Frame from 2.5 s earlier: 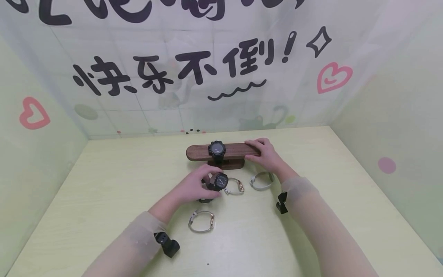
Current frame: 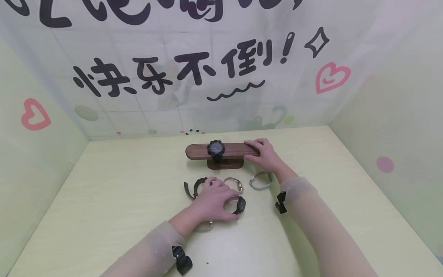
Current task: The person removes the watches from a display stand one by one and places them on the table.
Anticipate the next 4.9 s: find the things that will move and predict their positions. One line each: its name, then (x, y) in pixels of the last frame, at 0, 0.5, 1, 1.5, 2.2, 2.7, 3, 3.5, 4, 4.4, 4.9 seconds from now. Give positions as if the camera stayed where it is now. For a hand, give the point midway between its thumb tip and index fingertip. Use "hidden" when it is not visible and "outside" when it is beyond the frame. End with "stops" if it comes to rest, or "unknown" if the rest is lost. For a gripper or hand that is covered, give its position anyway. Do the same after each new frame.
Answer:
left hand: (230, 205) (228, 211) (229, 213) (229, 212) (227, 194) (219, 180) (215, 173) (207, 161) (205, 152) stops

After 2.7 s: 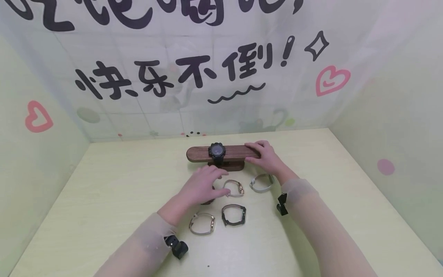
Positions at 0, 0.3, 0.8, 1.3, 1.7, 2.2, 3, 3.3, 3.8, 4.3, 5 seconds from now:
chunky black digital watch: (217, 152) (217, 152) (217, 152) (217, 153) (217, 153) (217, 152) (213, 153) (210, 153) (203, 153) (197, 154) (196, 154)
left hand: (220, 182) (216, 175) (208, 163) (205, 154) (206, 151) (208, 152) (205, 153) (202, 153) (195, 153) (189, 153) (188, 154)

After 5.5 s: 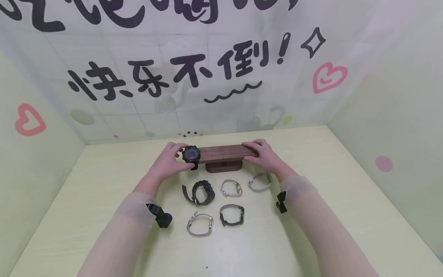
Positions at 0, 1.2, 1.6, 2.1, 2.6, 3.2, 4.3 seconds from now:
chunky black digital watch: (191, 155) (188, 156) (184, 156) (184, 157) (181, 155) (191, 155) (228, 177)
left hand: (182, 155) (180, 156) (176, 156) (176, 157) (173, 154) (182, 155) (220, 175)
right hand: (234, 151) (234, 151) (234, 151) (235, 151) (237, 150) (241, 149) (243, 149)

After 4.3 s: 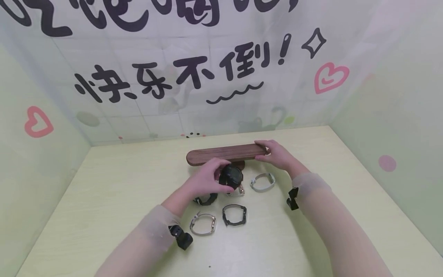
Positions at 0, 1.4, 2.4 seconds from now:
chunky black digital watch: (230, 177) (259, 198) hidden
left hand: (222, 175) (252, 196) unknown

